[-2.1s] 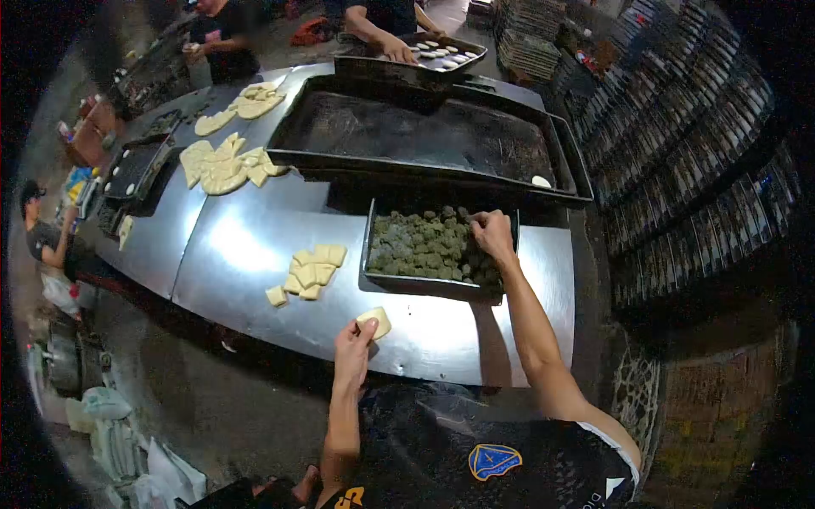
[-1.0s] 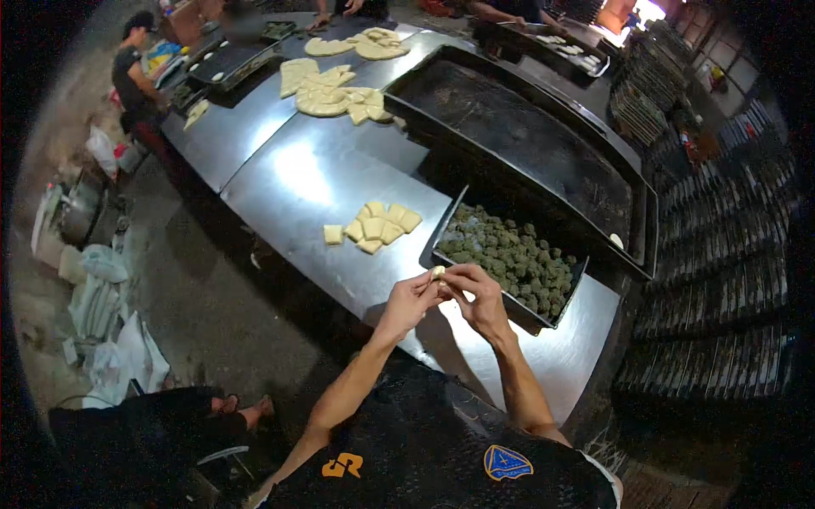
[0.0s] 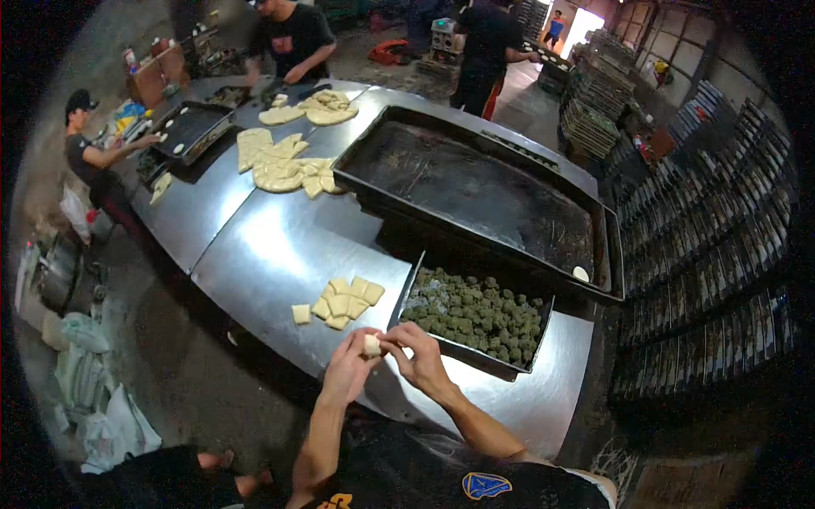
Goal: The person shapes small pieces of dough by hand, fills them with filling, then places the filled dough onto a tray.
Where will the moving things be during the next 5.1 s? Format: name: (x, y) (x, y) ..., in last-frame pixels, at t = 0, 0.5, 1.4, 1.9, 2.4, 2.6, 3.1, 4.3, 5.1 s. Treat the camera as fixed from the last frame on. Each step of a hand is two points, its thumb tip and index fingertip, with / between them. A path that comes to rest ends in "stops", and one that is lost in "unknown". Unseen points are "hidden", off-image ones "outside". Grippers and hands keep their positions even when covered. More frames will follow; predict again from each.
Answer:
pale dough piece: (371, 345) (375, 356) (378, 350) (548, 283) (552, 255) stops
pale dough piece: (301, 313) (301, 313) (299, 313) (307, 341) (350, 335) (425, 340) (400, 356) (410, 353) (380, 352)
dark green filling ball: hidden hidden hidden hidden hidden hidden (495, 287) (409, 350) hidden
left hand: (363, 333)/(375, 333) (361, 352)/(362, 339) (298, 315)/(290, 311) (304, 339)/(296, 331) (343, 339)/(340, 327) (413, 346)/(410, 332) (396, 352)/(401, 350) (405, 351)/(409, 335) (369, 343)/(379, 339)
right hand: (384, 347)/(384, 337) (375, 362)/(374, 353) (374, 362)/(376, 350) (559, 288)/(563, 279) (552, 262)/(549, 262) (437, 350)/(434, 337) (490, 285)/(499, 275) (417, 350)/(417, 338) (383, 356)/(383, 345)

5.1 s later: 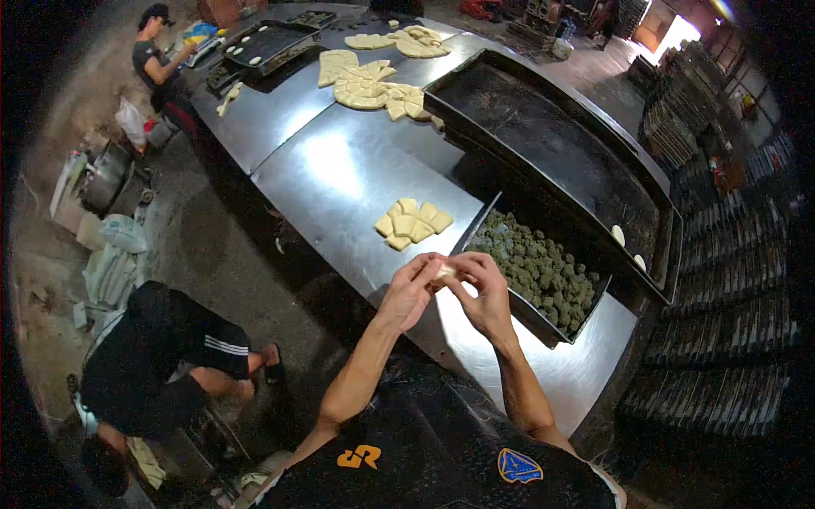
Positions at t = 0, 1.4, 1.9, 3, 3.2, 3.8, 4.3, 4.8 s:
pale dough piece: (444, 272) (436, 310) (601, 193) (588, 202) stops
pale dough piece: (385, 225) (391, 221) (350, 249) (429, 281) (455, 270) (491, 262) (463, 282) (433, 270)
dark green filling ball: hidden hidden hidden (492, 258) (482, 254) (500, 259) (469, 280) hidden
left hand: (434, 262)/(444, 261) (395, 221)/(385, 218) (345, 247)/(338, 241) (431, 276)/(435, 277) (453, 258)/(459, 264) (497, 258)/(502, 253) (460, 278)/(463, 264) (425, 273)/(436, 266)
right hand: (447, 278)/(450, 266) (443, 310)/(445, 299) (604, 194)/(607, 192) (485, 267)/(500, 255) (488, 262)/(499, 255) (506, 273)/(511, 256) (482, 281)/(481, 269) (443, 279)/(443, 267)

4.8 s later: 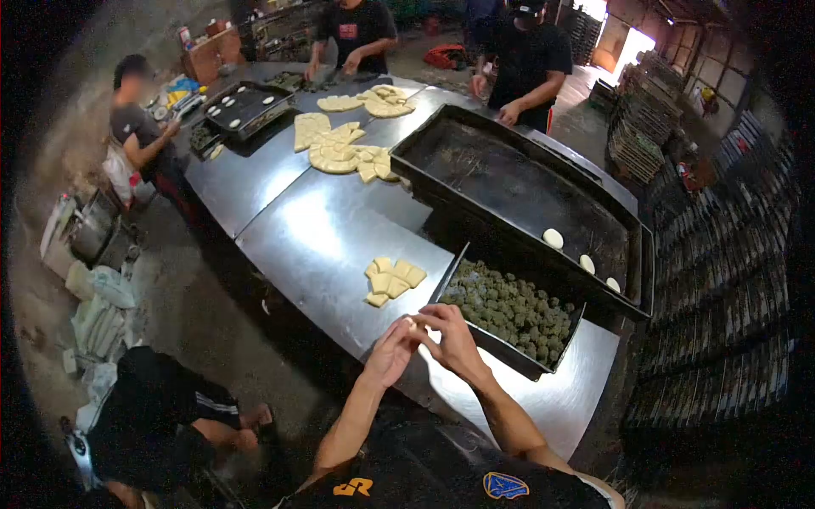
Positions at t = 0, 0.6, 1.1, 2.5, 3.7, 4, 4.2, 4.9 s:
pale dough piece: (411, 322) (408, 324) (508, 209) stops
pale dough piece: (377, 299) (377, 299) (377, 299) (358, 307) (414, 329) (459, 322) (467, 311) (480, 315)
dark green filling ball: hidden hidden hidden hidden (507, 321) (481, 318) hidden hidden
left hand: (402, 325)/(412, 318) (386, 316)/(396, 314) (321, 341)/(326, 334) (353, 303)/(347, 294) (420, 325)/(422, 322) (452, 313)/(460, 317) (472, 311)/(477, 310) (476, 322)/(479, 305)
right hand: (418, 329)/(416, 318) (401, 331)/(402, 320) (401, 299)/(409, 289) (441, 279)/(442, 270) (498, 323)/(509, 315) (487, 320)/(492, 311) (478, 324)/(484, 304) (485, 318)/(486, 305)

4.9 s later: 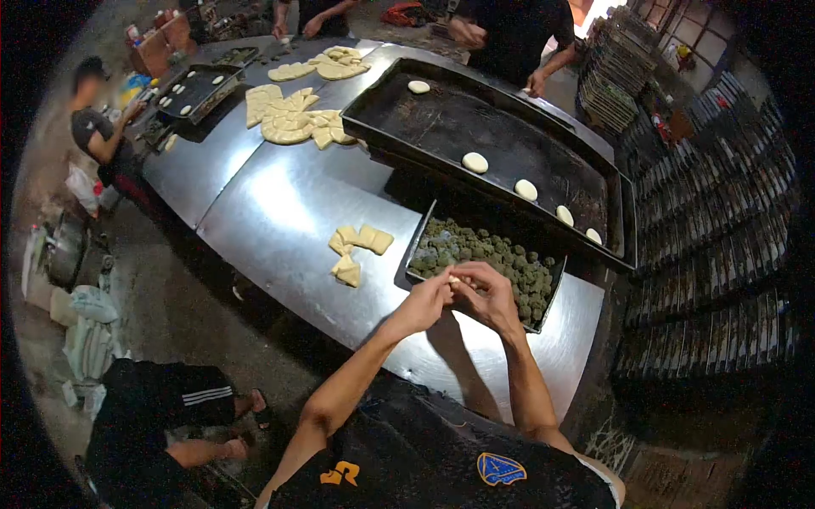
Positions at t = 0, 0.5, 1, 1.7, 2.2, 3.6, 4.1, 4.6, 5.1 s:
pale dough piece: (453, 280) (408, 297) (370, 311) (394, 316) (374, 308) (423, 139) stops
pale dough piece: (349, 275) (349, 275) (349, 275) (349, 275) (349, 275) (409, 329) (426, 298) (453, 291) (430, 293)
dark green filling ball: hidden hidden hidden hidden hidden hidden (520, 277) (456, 287) (432, 293)
left hand: (450, 287)/(451, 268) (402, 295)/(412, 284) (364, 305)/(373, 297) (287, 330)/(291, 320) (318, 301)/(316, 293) (404, 323)/(404, 315) (419, 291)/(426, 293) (448, 281)/(453, 281) (428, 297)/(432, 279)
right hand: (458, 284)/(458, 269) (418, 302)/(415, 287) (373, 321)/(371, 307) (377, 333)/(385, 320) (370, 321)/(373, 305) (424, 318)/(424, 307) (506, 280)/(516, 271) (465, 303)/(465, 283) (444, 298)/(443, 283)

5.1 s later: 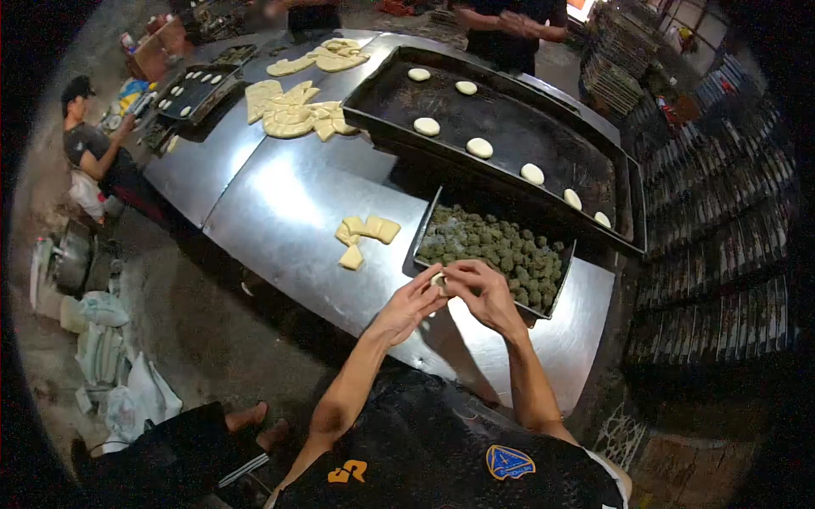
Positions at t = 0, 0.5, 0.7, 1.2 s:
pale dough piece: (438, 281) (411, 291) (396, 291) (386, 306)
left hand: (436, 284)/(440, 267) (400, 280)/(406, 275) (387, 277)/(396, 272) (371, 293)/(371, 283)
right hand: (452, 285)/(451, 270) (415, 292)/(414, 277) (404, 295)/(405, 282) (389, 305)/(389, 300)

